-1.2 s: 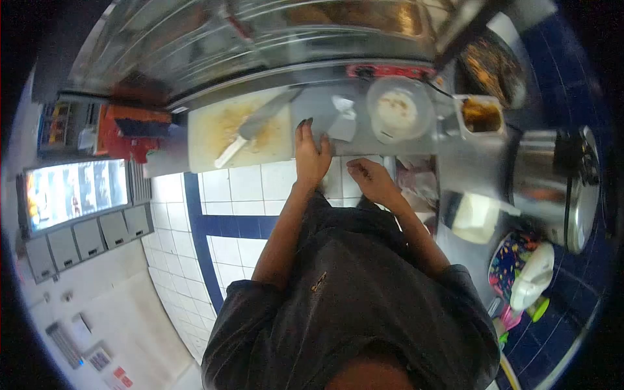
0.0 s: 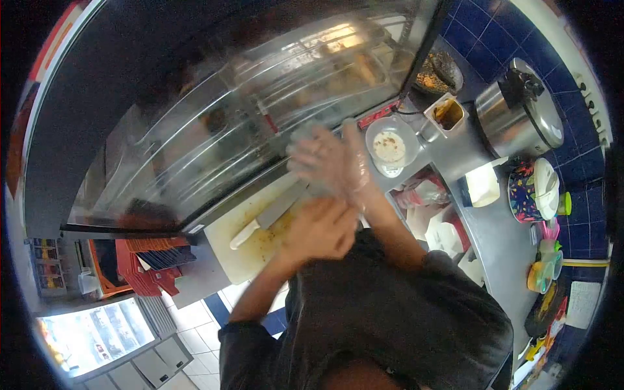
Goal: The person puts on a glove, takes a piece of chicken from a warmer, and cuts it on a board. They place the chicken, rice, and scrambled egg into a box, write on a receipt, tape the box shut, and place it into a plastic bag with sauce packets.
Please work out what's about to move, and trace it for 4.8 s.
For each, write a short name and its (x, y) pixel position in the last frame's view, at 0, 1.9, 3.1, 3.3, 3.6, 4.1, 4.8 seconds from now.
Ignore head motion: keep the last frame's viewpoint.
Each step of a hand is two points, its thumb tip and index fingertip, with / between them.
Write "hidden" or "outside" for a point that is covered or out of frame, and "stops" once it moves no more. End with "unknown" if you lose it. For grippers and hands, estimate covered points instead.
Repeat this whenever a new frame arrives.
white-handled knife: (268, 216) (268, 216) (280, 207) (277, 210) (259, 231) (287, 222) (293, 217)
fried chicken piece: hidden hidden (324, 202) (309, 208) (284, 217) stops
sliding glass warmer door: (336, 83) (202, 143) (307, 127) stops
left hand: (344, 220)/(348, 201) (136, 224)/(127, 221) (253, 226)/(248, 215) (252, 241)/(246, 229) (244, 272)/(239, 262) (269, 249)/(261, 249) (278, 242)/(270, 236)
right hand: (349, 121)/(310, 127) outside (328, 208)/(333, 197) (315, 215)/(316, 203) (298, 229)/(290, 217) (300, 228)/(299, 216) (302, 228)/(300, 216)

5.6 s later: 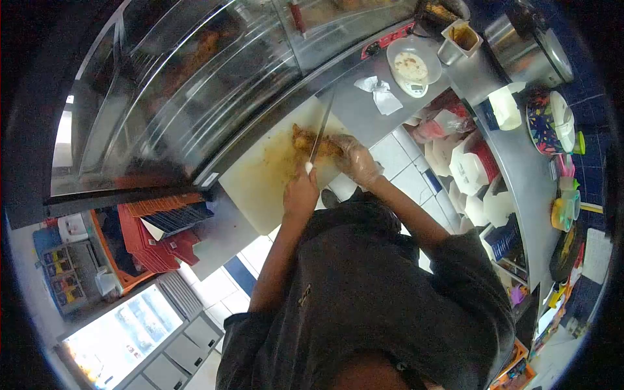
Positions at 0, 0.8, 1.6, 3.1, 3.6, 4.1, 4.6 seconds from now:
white-handled knife: (317, 141) (302, 146) (301, 144) (269, 188) (271, 184) (335, 153) (414, 110)
fried chicken piece: (315, 144) (313, 143) (307, 141) (297, 139) (318, 125) (518, 102) hidden
left hand: (315, 168)/(303, 165) (297, 170)/(285, 169) (300, 164)/(288, 162) (269, 225)/(265, 223) (270, 222)/(264, 221) (320, 190)/(311, 186) (406, 159)/(393, 150)
right hand: (335, 153)/(332, 137) (333, 146)/(333, 125) (322, 127)/(309, 109) (298, 152)/(292, 138) (321, 106)/(312, 112) (523, 97)/(522, 94) (470, 119)/(452, 118)

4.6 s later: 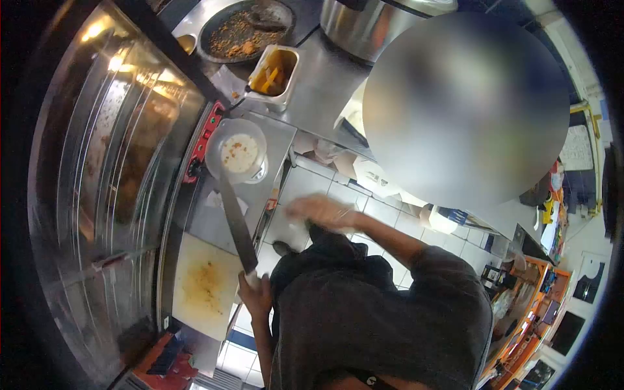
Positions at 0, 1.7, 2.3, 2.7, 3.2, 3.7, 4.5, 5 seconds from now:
fried chicken piece: hidden (366, 103) (464, 179) (504, 204) (516, 211) stops
paper takeout box: (353, 119) (355, 100) (463, 175) (505, 201) (517, 210) stops
black mesh food cover: (534, 175) (534, 175) (534, 175) (534, 175) (534, 175) (526, 167) (564, 156) (541, 122)
left hand: (261, 271)/(249, 268) (336, 115)/(330, 118) (451, 166)/(443, 156) (500, 191)/(495, 186) (530, 205)/(526, 199) (534, 160)/(520, 158) (578, 166)/(581, 161) (577, 128)/(583, 124)
right hand: (295, 210)/(285, 207) (458, 272)/(453, 265) (509, 233)/(504, 229) (517, 243)/(511, 242) (534, 223)/(532, 220) (540, 186)/(535, 185) (576, 190)/(574, 186) (565, 197)/(565, 198)

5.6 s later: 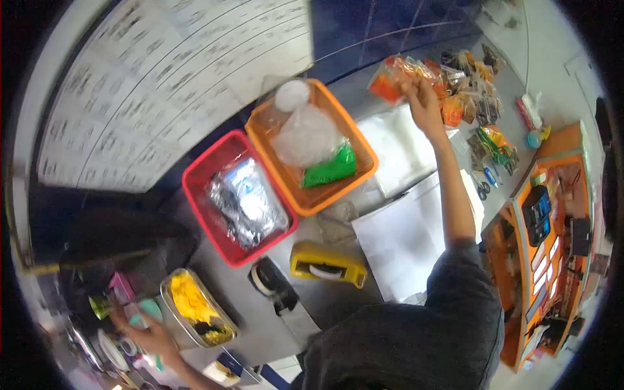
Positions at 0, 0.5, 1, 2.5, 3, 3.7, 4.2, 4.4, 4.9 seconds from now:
orange sauce packet: (392, 83) (235, 380) (199, 383) hidden hidden hidden (206, 369) stops
green sauce packet: hidden hidden hidden hidden hidden (483, 295) (422, 372) outside outside
left hand: (132, 307)/(111, 298) (232, 389)/(227, 385) (198, 383)/(197, 380) outside (395, 328)/(394, 327) (419, 325)/(417, 323) (417, 373)/(421, 371) outside outside
right hand: (405, 83)/(403, 81) (230, 374)/(224, 366) (209, 345)/(206, 340) (467, 290)/(465, 288) (469, 299)/(470, 296) (485, 294)/(486, 295) (427, 370)/(428, 367) outside outside

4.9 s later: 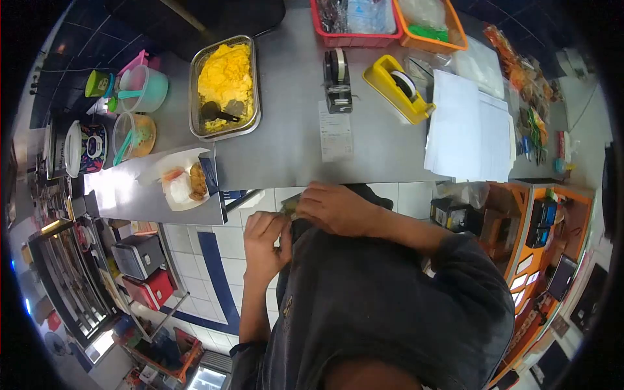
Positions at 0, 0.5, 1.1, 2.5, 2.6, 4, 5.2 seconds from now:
green sauce packet: (292, 206) (221, 193) (163, 202) (168, 199) stops
black serving scoop: (215, 112) (215, 112) (215, 112) (216, 114) (213, 111) (220, 78) (213, 163)
left hand: (285, 224)/(287, 220) (212, 202)/(211, 200) (159, 212)/(159, 206) (161, 209)/(163, 206) (161, 205)/(163, 201) (219, 127)/(233, 127) (215, 179)/(229, 177)
right hand: (307, 218)/(307, 211) (242, 188)/(234, 181) (262, 101)/(257, 91) (224, 114)/(213, 99) (222, 114)/(210, 99) (221, 82)/(212, 72) (191, 156)/(198, 163)

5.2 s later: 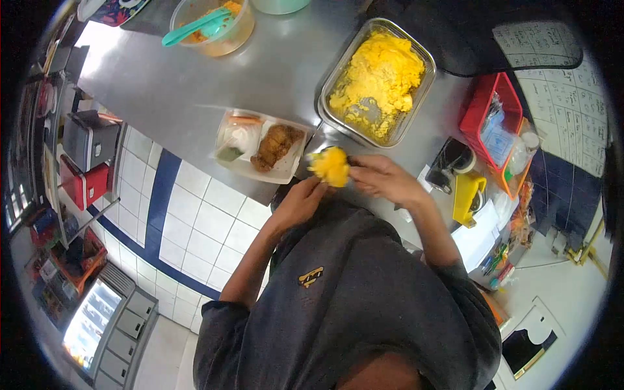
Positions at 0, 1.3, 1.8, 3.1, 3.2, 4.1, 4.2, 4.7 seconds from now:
fried chicken piece: (275, 146) (275, 146) (275, 146) (275, 146) (275, 146) (378, 205) (381, 205) (385, 210)
paper takeout box: (261, 146) (261, 146) (261, 146) (261, 146) (261, 146) (366, 209) (368, 209) (376, 215)
black mesh food cover: (468, 34) (511, 13) (519, 28) (390, 85) stops
orange sauce packet: (245, 120) (245, 120) (245, 120) (245, 120) (245, 120) (355, 184) (356, 184) (370, 195)
green sauce packet: (229, 153) (229, 153) (229, 153) (229, 153) (229, 153) (354, 219) (358, 222) hidden
black serving scoop: (336, 164) (401, 87) stops
metal tray of scrambled egg: (377, 83) (377, 83) (384, 85) (402, 70) stops
portion of scrambled egg: (330, 166) (277, 161) (277, 161) (277, 161) (277, 161) (373, 216) (375, 216) (383, 222)
left hand: (326, 182)/(333, 184) (255, 56)/(256, 40) (348, 84)/(346, 80) (147, 87)/(161, 80) (183, 123)/(195, 118) (336, 204)/(337, 197) (339, 207)/(342, 201) (342, 189)/(346, 175)

